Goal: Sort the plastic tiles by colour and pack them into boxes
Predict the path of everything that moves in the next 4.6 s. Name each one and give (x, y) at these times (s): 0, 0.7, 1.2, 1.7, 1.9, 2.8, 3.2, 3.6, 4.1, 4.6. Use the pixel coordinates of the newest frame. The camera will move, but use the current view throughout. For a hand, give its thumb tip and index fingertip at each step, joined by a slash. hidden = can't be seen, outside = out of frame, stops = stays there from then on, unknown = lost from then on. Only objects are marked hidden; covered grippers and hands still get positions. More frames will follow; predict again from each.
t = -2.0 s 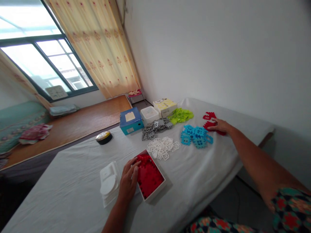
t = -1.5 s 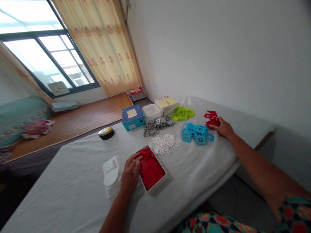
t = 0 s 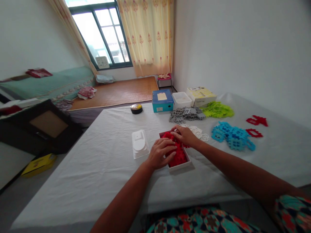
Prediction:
red square tile: hidden hidden (188, 147) (188, 147) (188, 147) (188, 147) (189, 148) (190, 149) (184, 136) (170, 138)
left hand: (175, 154)/(178, 149) (170, 146)/(173, 141) (168, 144)/(171, 136) (165, 142)/(168, 133) (166, 142)/(170, 137) (166, 140)/(170, 136) (162, 138)/(165, 134) (168, 143)/(173, 141) (157, 136)/(162, 132) (159, 136)/(161, 133)
right hand: (171, 133)/(171, 133) (168, 122)/(166, 126) (180, 133)/(178, 130) (176, 131)/(175, 128) (179, 124)/(180, 120) (173, 136)/(173, 134) (176, 141)/(174, 140) (188, 144)/(184, 140) (184, 144)/(181, 135) (172, 144)/(167, 137)

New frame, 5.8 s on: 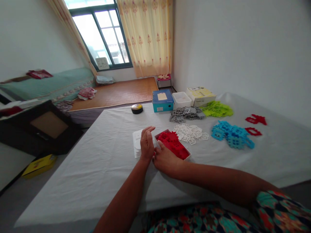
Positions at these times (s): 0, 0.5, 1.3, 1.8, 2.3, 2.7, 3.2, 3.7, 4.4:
small bunch of red plastic tiles: (254, 120) (254, 120) (254, 120) (254, 120) (252, 117) (250, 121) (250, 126) (258, 127) hidden
left hand: (148, 133)/(154, 129) (140, 132)/(148, 127) (166, 139)/(168, 132) (161, 138)/(164, 132) (158, 136)/(161, 132) stops
right hand: (155, 163)/(155, 161) (153, 162)/(153, 161) (174, 138)/(167, 134) (201, 120)/(196, 115) (246, 119)/(255, 114) (250, 126)/(247, 118) (252, 133)/(245, 121) (254, 133)/(251, 125) unknown

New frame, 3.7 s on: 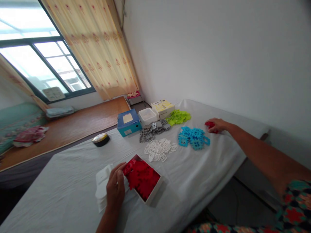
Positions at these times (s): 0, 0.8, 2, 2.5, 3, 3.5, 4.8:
small bunch of red plastic tiles: (210, 125) hidden (135, 166) (135, 167) (132, 172) hidden hidden
left hand: (120, 172)/(126, 165) (120, 173)/(127, 167) (131, 175)/(135, 169) (130, 174)/(136, 168) (117, 175)/(126, 167) (124, 176)/(131, 180) (128, 176)/(131, 169)

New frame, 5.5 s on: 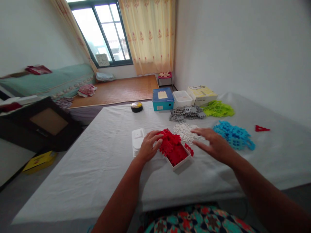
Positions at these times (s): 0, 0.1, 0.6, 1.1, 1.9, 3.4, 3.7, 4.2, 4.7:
red triangular tile: (261, 129) (261, 129) (262, 128) (237, 117) hidden hidden hidden hidden hidden
left hand: (161, 140)/(165, 136) (163, 142)/(167, 135) (160, 137)/(164, 132) (158, 138)/(163, 132) (165, 141)/(169, 136) (157, 137)/(161, 132) (163, 140)/(165, 134) (155, 135)/(158, 129) (147, 145)/(143, 136)
right hand: (195, 144)/(191, 133) (215, 133)/(213, 126) (254, 129)/(258, 127) (237, 120)/(234, 119) (193, 154)/(189, 150) (178, 135)/(177, 135) (178, 134)/(178, 133) (175, 135)/(176, 135) (180, 138)/(178, 139)

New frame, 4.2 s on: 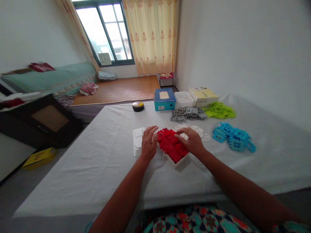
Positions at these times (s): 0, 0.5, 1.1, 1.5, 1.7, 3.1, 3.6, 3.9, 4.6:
white moulded plastic lid: (138, 140) (141, 137) (172, 161) (176, 145) (167, 145) (169, 143) (170, 143) stops
left hand: (156, 134)/(159, 128) (148, 144)/(144, 135) (161, 173)/(172, 160) (146, 135)/(151, 130) (150, 128)/(153, 126) (155, 133)/(159, 130) (162, 145)/(161, 128) (161, 145)/(161, 128) (164, 141)/(168, 126)
right hand: (176, 135)/(177, 134) (181, 138)/(179, 138) (181, 167)/(167, 145) (182, 152)/(179, 137) (174, 149)/(174, 139) (180, 147)/(181, 132) (178, 134)/(176, 132) (176, 132)/(176, 132) (178, 129)/(178, 128)

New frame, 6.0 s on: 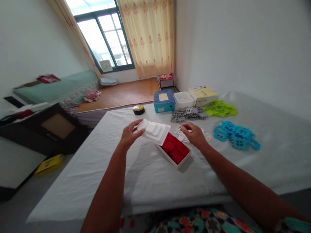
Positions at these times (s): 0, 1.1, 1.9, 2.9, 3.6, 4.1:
white cardboard box: (174, 151) (174, 151) (166, 147) (172, 149) (262, 122) (295, 130)
white moulded plastic lid: (154, 131) (171, 143) (165, 140) (173, 140) (273, 112) (309, 120)
left hand: (145, 130)/(143, 121) (162, 137)/(163, 128) (156, 135)/(160, 132) (150, 132)/(155, 131) stops
right hand: (181, 129)/(180, 130) (180, 140)/(177, 135) (168, 150)/(165, 135) (181, 159)/(189, 135) (274, 133)/(306, 115) (307, 136)/outside

